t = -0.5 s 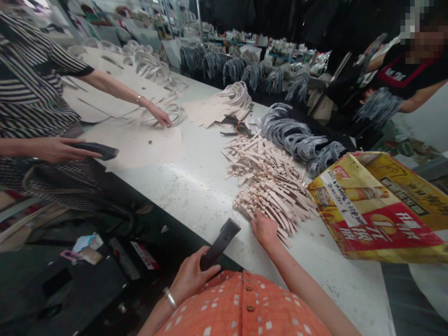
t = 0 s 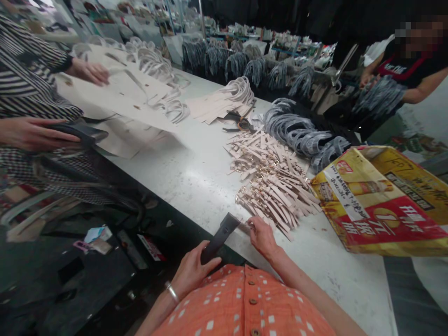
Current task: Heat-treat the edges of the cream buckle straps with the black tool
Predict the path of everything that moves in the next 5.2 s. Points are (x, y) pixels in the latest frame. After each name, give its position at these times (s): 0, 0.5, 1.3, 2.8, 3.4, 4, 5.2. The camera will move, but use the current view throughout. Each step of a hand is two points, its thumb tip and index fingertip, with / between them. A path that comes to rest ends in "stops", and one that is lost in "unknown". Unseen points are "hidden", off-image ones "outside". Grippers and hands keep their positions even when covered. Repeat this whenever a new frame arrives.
cream buckle strap: (245, 227) (245, 232) (247, 236) (252, 241) stops
right hand: (256, 232)/(249, 227) (243, 236)/(246, 229) (246, 236)/(246, 235) (249, 242)/(247, 237) (250, 244)/(248, 237) stops

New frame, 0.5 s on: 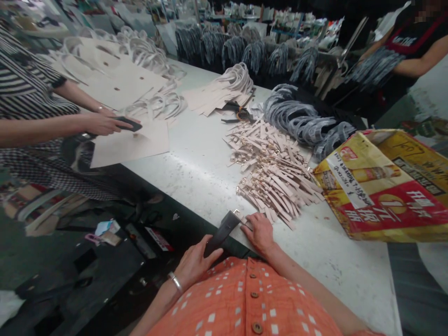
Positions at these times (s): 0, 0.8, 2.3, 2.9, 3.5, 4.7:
cream buckle strap: (246, 222) (248, 225) (253, 230) stops
left hand: (220, 249)/(215, 240) (224, 244)/(219, 241) (220, 243)/(214, 236) (220, 241)/(211, 234) (220, 244)/(212, 236) (226, 241)/(219, 236)
right hand: (244, 226)/(247, 219) (247, 226)/(247, 224) (250, 232)/(248, 226) (251, 233)/(249, 227) stops

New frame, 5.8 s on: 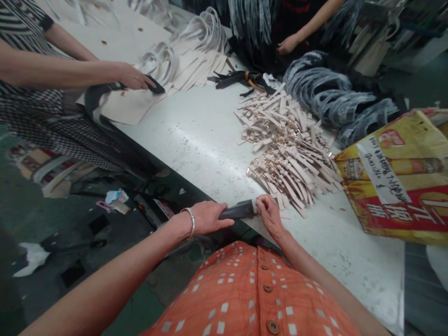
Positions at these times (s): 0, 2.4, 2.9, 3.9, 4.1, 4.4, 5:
black handheld tool with hose: (235, 211) hidden (237, 216) (237, 215) (239, 219) (244, 219) (250, 218)
cream buckle strap: (259, 206) (265, 212) (261, 212) (265, 215) (266, 215) stops
right hand: (260, 202)/(258, 207) (259, 215)/(257, 212) (259, 213)/(259, 214) (260, 220)/(260, 211) (263, 217)/(260, 211) (264, 218)/(261, 209) (268, 219)/(268, 221)

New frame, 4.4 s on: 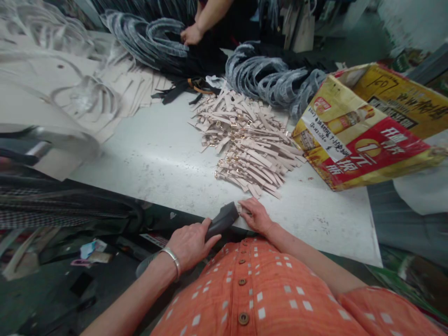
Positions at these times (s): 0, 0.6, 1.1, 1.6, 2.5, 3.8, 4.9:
black handheld tool with hose: (220, 222) (224, 219) (226, 220) (225, 219) (216, 214) (206, 214) (225, 221)
cream buckle strap: (245, 210) (245, 211) (245, 211) (245, 211) (244, 212) (247, 215) (261, 214)
left hand: (218, 236)/(209, 230) (223, 233)/(213, 227) (226, 233)/(215, 226) (224, 233)/(214, 226) (215, 227)/(206, 223) (204, 226)/(198, 224) (225, 230)/(217, 230)
right hand: (241, 213)/(237, 206) (246, 213)/(246, 215) (247, 212)/(247, 216) (247, 213)/(246, 217) (246, 214)/(246, 217) (248, 215)/(245, 217) (249, 218)/(248, 218)

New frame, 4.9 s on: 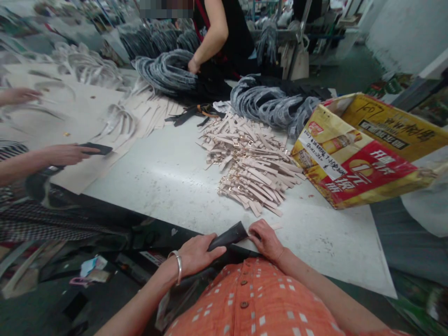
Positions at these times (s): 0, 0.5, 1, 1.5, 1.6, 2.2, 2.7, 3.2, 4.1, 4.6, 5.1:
black handheld tool with hose: (226, 238) (215, 224) (205, 223) (194, 219) (195, 220) (201, 227) (214, 231) (213, 232) (216, 228) (214, 226) (220, 225)
cream buckle strap: (262, 231) (274, 225) (304, 210) (311, 222) stops
cream buckle strap: hidden hidden hidden hidden (252, 198) (241, 230) (246, 231) stops
left hand: (225, 247)/(218, 248) (215, 234)/(206, 233) (204, 233)/(198, 232) (189, 229)/(188, 229) (189, 231)/(188, 230) (195, 240)/(193, 237) (210, 242)/(204, 240) (209, 242)/(203, 241) (213, 238)/(206, 239) (212, 235)/(205, 238) (215, 235)/(208, 237)
right hand: (250, 236)/(249, 236) (277, 223)/(272, 222) (298, 208)/(297, 204) (250, 189)/(249, 184) (252, 188)/(250, 186) (241, 235)/(239, 232) (239, 233)/(239, 230) stops

